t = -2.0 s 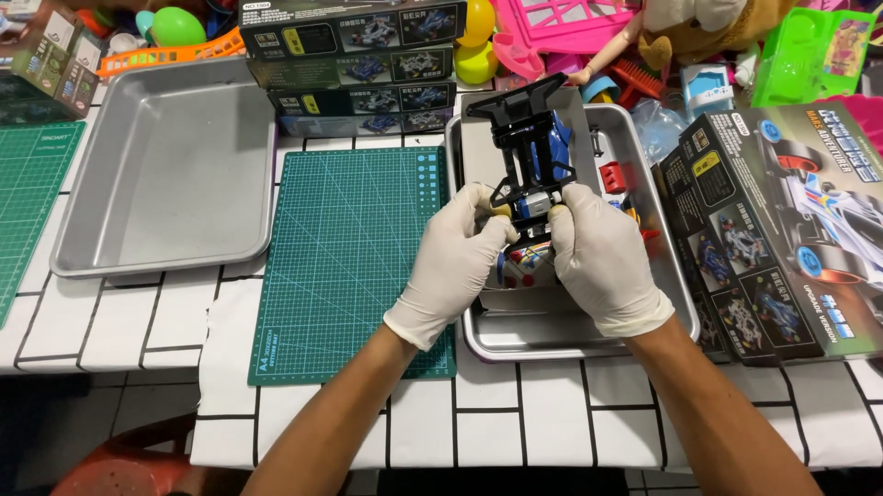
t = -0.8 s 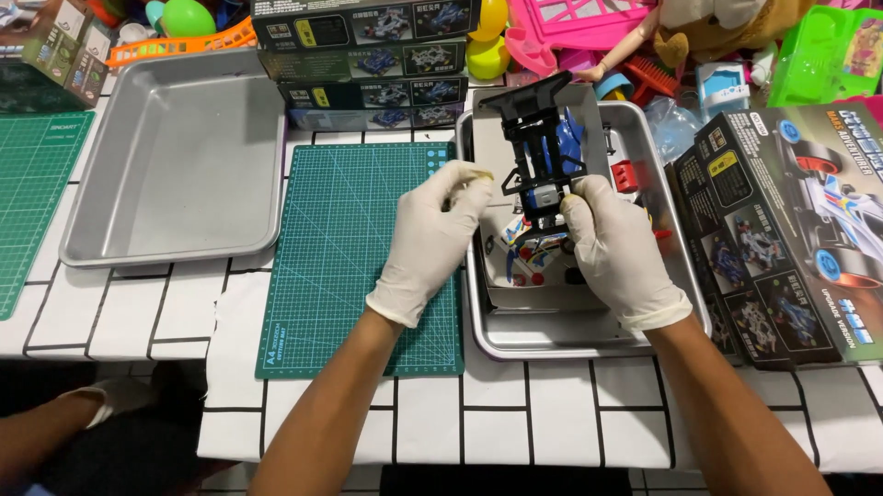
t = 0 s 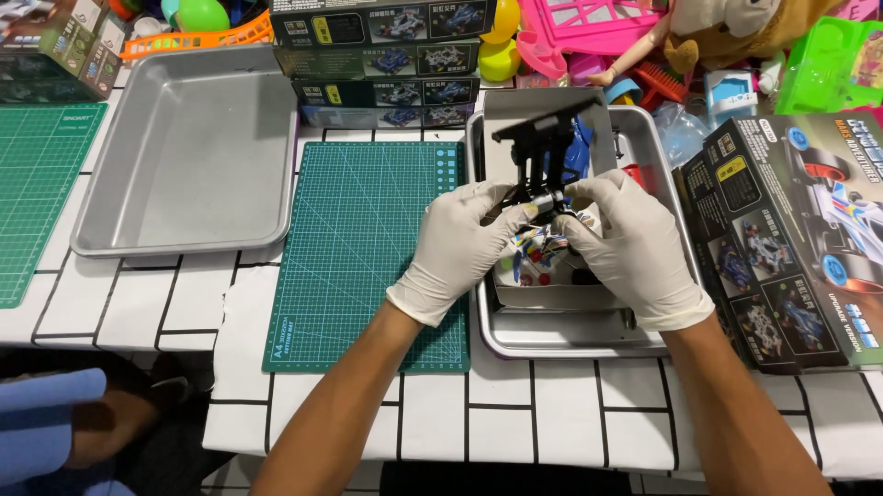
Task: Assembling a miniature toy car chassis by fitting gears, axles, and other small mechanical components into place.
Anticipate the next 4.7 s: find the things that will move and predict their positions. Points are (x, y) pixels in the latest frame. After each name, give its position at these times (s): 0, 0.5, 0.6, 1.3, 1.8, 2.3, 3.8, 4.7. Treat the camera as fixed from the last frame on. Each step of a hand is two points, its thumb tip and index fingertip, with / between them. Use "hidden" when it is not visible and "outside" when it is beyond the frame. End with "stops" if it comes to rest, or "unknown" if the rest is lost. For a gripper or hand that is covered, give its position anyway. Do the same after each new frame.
black toy car chassis: (544, 171) (531, 172) (528, 177) (522, 190) stops
small black plastic part: hidden hidden hidden hidden (549, 215) (554, 213) (573, 210) hidden
left hand: (534, 208)/(522, 189) (534, 212)/(516, 190) (529, 212)/(511, 189) (558, 229)/(548, 220) (538, 218)/(532, 210) (544, 226)/(543, 216) (564, 227)/(561, 215) (522, 231)/(521, 153)
right hand: (563, 219)/(569, 194) (557, 230)/(564, 218) (556, 235)/(564, 222) (565, 233)/(562, 159) (545, 243)/(535, 181) (558, 229)/(562, 207) (582, 206)/(580, 202) (579, 205)/(567, 180)

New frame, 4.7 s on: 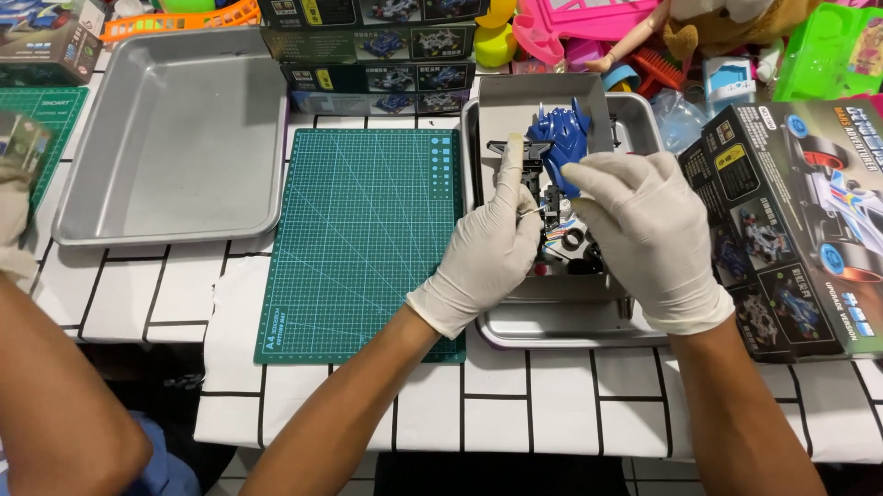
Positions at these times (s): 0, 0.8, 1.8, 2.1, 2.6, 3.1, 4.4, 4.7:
black toy car chassis: (530, 179) (530, 179) (530, 179) (530, 179) (530, 179) (530, 179) (530, 206) (546, 188)
left hand: (519, 220)/(518, 139) (485, 186)/(523, 140) (544, 210)/(550, 202) (545, 217)/(548, 206) (553, 214)/(553, 209) (547, 205)/(544, 190) (509, 228)/(491, 175) (506, 212)/(496, 211)
right hand: (577, 194)/(565, 168) (573, 223)/(551, 194) (559, 205)/(556, 190) (561, 203)/(565, 202) (573, 201)/(575, 204) (573, 206)/(557, 206) (558, 229)/(562, 214) (562, 221)/(567, 206)

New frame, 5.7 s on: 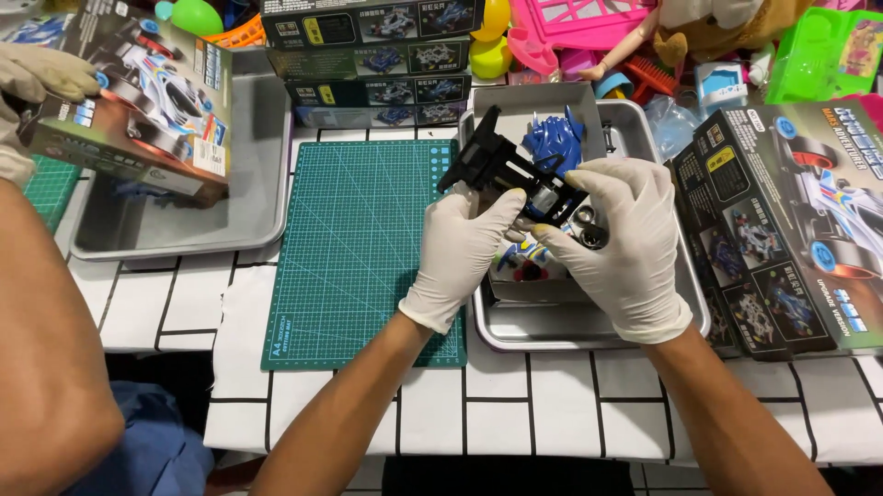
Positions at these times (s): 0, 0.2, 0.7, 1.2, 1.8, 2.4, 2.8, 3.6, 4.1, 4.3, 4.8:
black toy car chassis: (510, 169) (509, 184) (509, 197) (505, 194) (497, 208) (492, 224) stops
small silver motor: (544, 200) (548, 200) (548, 214) (568, 203) (569, 201) (539, 208) (528, 206) (500, 195) (494, 182) (486, 175) (496, 184)
yellow and black pliers: hidden hidden hidden hidden hidden (614, 298) (614, 298) (614, 265) (672, 205) (664, 193) (578, 141)
left hand: (515, 185)/(509, 193) (529, 186)/(519, 184) (521, 193)/(511, 207) (510, 188)/(498, 198) (469, 173)/(446, 163) (540, 218)/(540, 195) (520, 220)/(521, 212) (512, 209)/(513, 192) (501, 191)/(507, 181) (499, 184)/(499, 175) (511, 194)/(515, 180)
right hand: (528, 222)/(569, 172) (535, 215)/(566, 173) (544, 227)/(569, 199) (549, 215)/(568, 184) (557, 202)/(570, 185) (578, 199)/(578, 172) (675, 253)/(635, 230) (662, 239)/(653, 243) (734, 212)/(742, 197) (748, 163)/(699, 143) (678, 152)/(599, 180)

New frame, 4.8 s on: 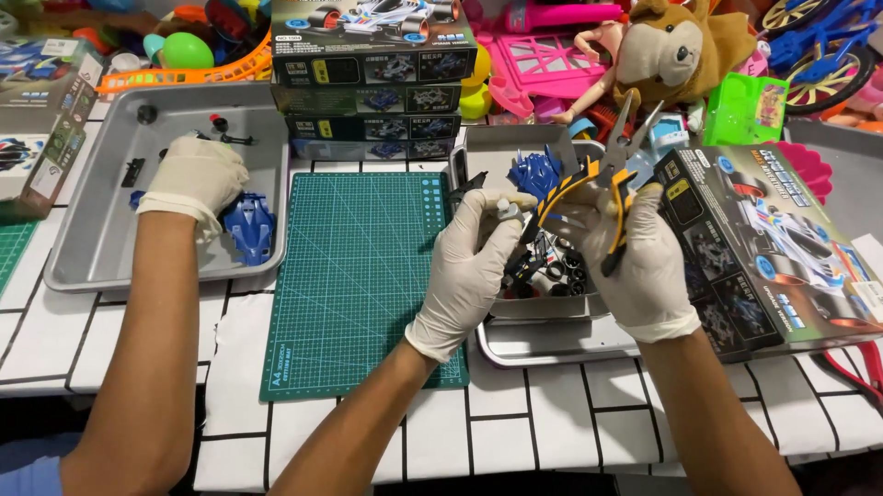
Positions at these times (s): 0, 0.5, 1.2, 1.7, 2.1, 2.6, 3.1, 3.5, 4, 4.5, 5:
small silver motor: (504, 209) (503, 210) (486, 203) (488, 205) (483, 213) (467, 227) hidden hidden hidden hidden hidden
yellow and black pliers: (607, 168) (631, 203) (564, 234) (560, 234) (557, 240) (527, 260) (539, 270) (656, 282) (675, 302) (638, 280) (633, 297)
left hand: (517, 218)/(521, 205) (512, 223)/(510, 210) (491, 209)/(497, 198) (499, 211)/(503, 196) (501, 218)/(500, 199) (480, 213)/(489, 223) (472, 202)/(489, 198) (595, 254)/(592, 242) (629, 212)/(610, 219) (620, 206)/(611, 197) (611, 154)/(609, 154)
right hand: (658, 182)/(593, 206) (581, 207)/(576, 195) (550, 251)/(568, 250) (549, 251)/(564, 242) (547, 258)/(562, 252) (525, 278)/(541, 278) (531, 297)/(552, 291) (649, 307)/(657, 315) (667, 326)/(671, 326) (619, 313)/(642, 312) (626, 262)/(628, 263)

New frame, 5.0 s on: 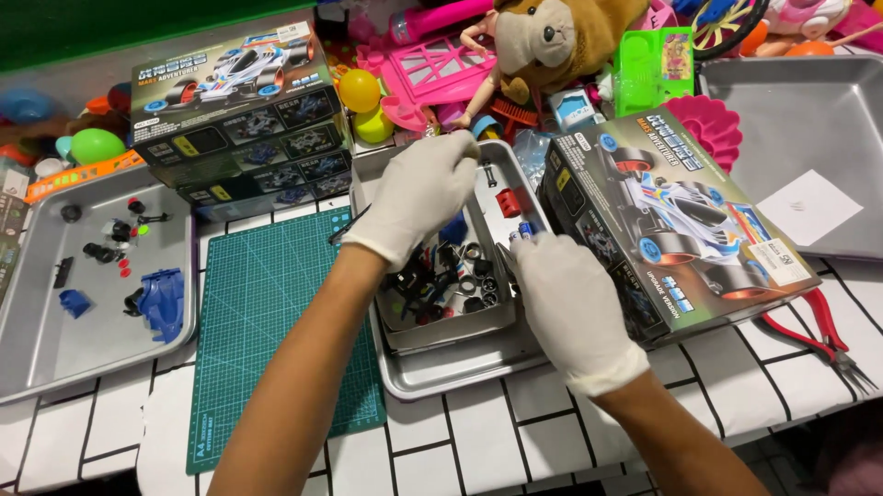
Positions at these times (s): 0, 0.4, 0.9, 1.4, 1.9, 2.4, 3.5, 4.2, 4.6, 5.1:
yellow and black pliers: (512, 303) (499, 315) stops
left hand: (474, 162)/(481, 159) (380, 232)/(390, 221) (370, 283)/(381, 255) (367, 261)/(372, 263) (390, 272)/(373, 283) (398, 265)/(388, 272) (363, 267)/(368, 248) (411, 292)/(399, 255) stops
right hand: (520, 265)/(525, 264) (493, 209)/(478, 214) (506, 199)/(498, 205) (454, 215)/(440, 197) (449, 267)/(446, 264) (454, 276)/(451, 273) (446, 246)/(436, 240) (425, 275)/(418, 256) (423, 279)/(417, 263) (426, 276)/(420, 265)

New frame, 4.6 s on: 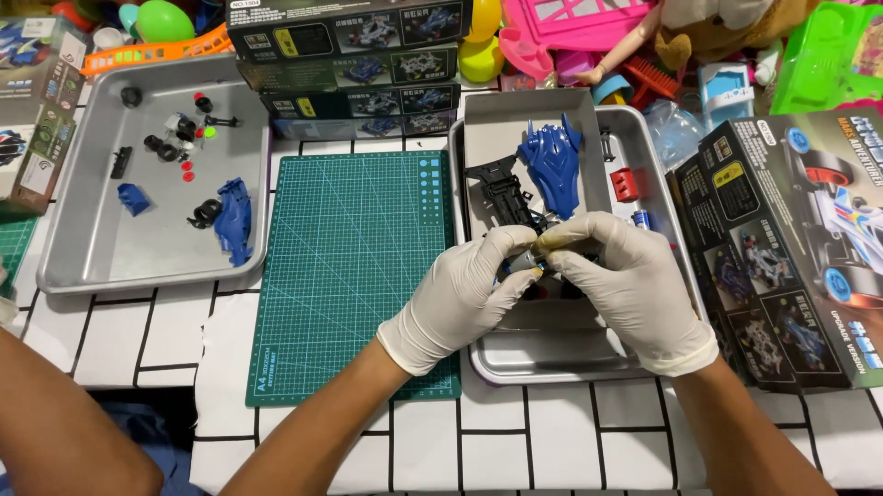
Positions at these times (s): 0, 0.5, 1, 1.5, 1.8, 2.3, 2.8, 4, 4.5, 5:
small silver motor: (523, 262) (522, 260) (522, 260) (524, 259) (523, 258) (524, 259) (522, 258) (505, 238) (510, 245) (503, 243)
left hand: (533, 274)/(532, 236) (532, 274)/(530, 235) (533, 274)/(533, 235) (533, 272)/(532, 232) (535, 269)/(533, 236) (532, 271)/(533, 233) (523, 273)/(536, 228) (516, 242)/(519, 222) (523, 254)/(525, 226) (513, 245)/(518, 223)
right hand: (549, 261)/(547, 241) (552, 258)/(548, 244) (550, 259)/(548, 239) (548, 262)/(546, 238) (549, 269)/(549, 244) (544, 262)/(549, 251) (540, 259)/(541, 244) (558, 288)/(565, 287) (562, 260)/(557, 259) (542, 248)/(540, 227)

